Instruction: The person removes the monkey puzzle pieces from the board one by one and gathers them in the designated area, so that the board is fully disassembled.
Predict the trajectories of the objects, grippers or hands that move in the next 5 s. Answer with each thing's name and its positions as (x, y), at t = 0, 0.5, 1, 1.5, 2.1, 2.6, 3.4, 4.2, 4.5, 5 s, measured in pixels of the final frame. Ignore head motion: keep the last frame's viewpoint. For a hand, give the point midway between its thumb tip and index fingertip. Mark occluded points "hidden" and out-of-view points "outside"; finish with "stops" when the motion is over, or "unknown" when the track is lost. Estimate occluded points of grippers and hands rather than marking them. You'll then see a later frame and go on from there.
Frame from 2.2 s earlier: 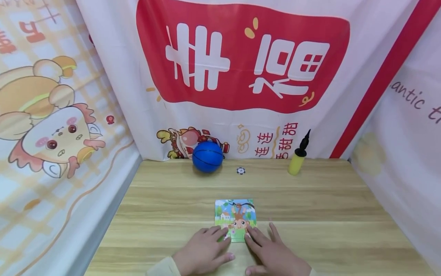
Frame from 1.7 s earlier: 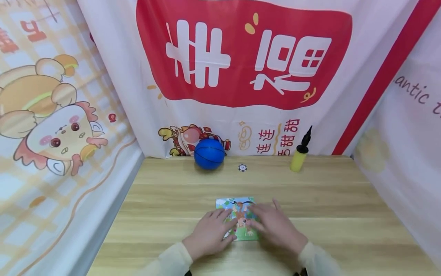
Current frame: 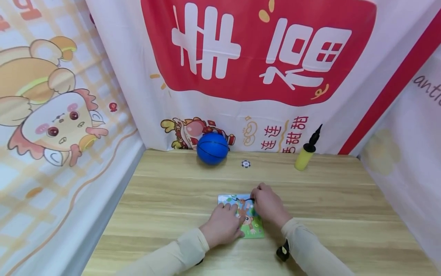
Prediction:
sky and branch corner puzzle piece: (251, 200) (252, 198) (257, 199) (303, 196) (313, 201) stops
left hand: (242, 225) (242, 226) (243, 226) (242, 226) (242, 226) (240, 224) (229, 212) stops
right hand: (250, 199) (248, 196) (259, 193) (302, 190) (312, 195) (287, 191) (238, 200) (239, 200) (239, 199) (240, 196)

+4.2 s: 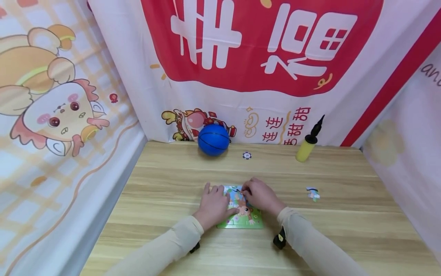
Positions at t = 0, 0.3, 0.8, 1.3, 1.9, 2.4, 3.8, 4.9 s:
blue branch edge puzzle piece: (238, 192) (237, 192) (239, 192) (280, 187) (284, 193) stops
left hand: (231, 202) (230, 202) (229, 203) (230, 204) (229, 204) (229, 205) (214, 197) (215, 196)
right hand: (240, 191) (240, 191) (241, 187) (282, 183) (285, 188) (277, 184) (223, 193) (223, 190)

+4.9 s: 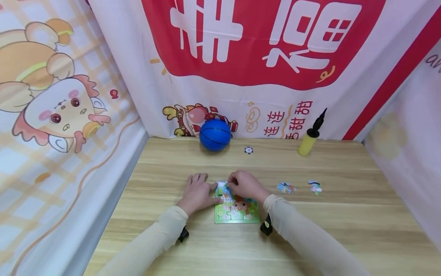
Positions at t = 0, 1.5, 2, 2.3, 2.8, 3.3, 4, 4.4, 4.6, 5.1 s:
sky and leaves corner puzzle piece: (223, 189) (247, 182) (263, 186) (264, 186) hidden hidden (264, 183) stops
left hand: (217, 191) (217, 192) (216, 192) (217, 193) (224, 191) (235, 204) (235, 205) (239, 203) stops
right hand: (225, 185) (248, 176) (263, 179) (263, 180) (254, 186) (246, 199) (247, 195) stops

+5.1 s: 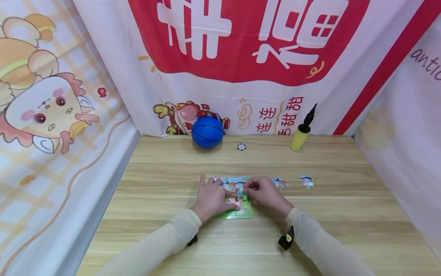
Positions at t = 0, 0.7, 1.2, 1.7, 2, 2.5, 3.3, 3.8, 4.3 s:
green and orange edge puzzle piece: (241, 194) (313, 197) stops
monkey face center puzzle piece: (230, 198) (230, 198) (230, 198) (230, 198) (230, 198) (230, 197) (230, 197) (231, 196) (273, 199)
left hand: (233, 202) (234, 201) (230, 201) (219, 193) (219, 197) stops
right hand: (241, 190) (314, 189) (310, 189) (260, 185) (228, 190) (225, 189) (226, 188) (228, 186) (271, 189)

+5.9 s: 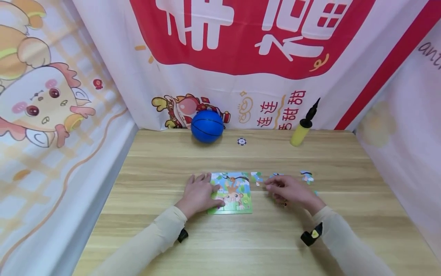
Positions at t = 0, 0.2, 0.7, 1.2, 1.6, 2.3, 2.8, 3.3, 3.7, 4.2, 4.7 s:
little house edge puzzle piece: (220, 192) (220, 192) (220, 192) (216, 191) (216, 189) (259, 191) (264, 198) stops
left hand: (219, 195) (215, 192) (211, 191) (211, 191) unknown
right hand: (262, 186) (248, 187) (219, 187) (218, 188) (218, 188) (257, 186) (264, 193) (263, 191) (254, 187) (240, 196) (238, 197)

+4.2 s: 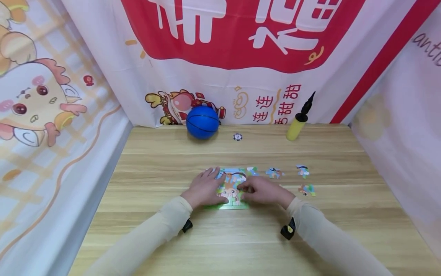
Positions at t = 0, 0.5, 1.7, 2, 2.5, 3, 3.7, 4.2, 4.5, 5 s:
green grass corner puzzle piece: (241, 201) (241, 200) (249, 196) (302, 204) (317, 211) stops
left hand: (224, 187) (224, 188) (225, 189) (226, 188) (225, 188) (224, 185) (210, 188) stops
right hand: (236, 192) (234, 193) (249, 186) (297, 195) (311, 201) (299, 191) (228, 194) stops

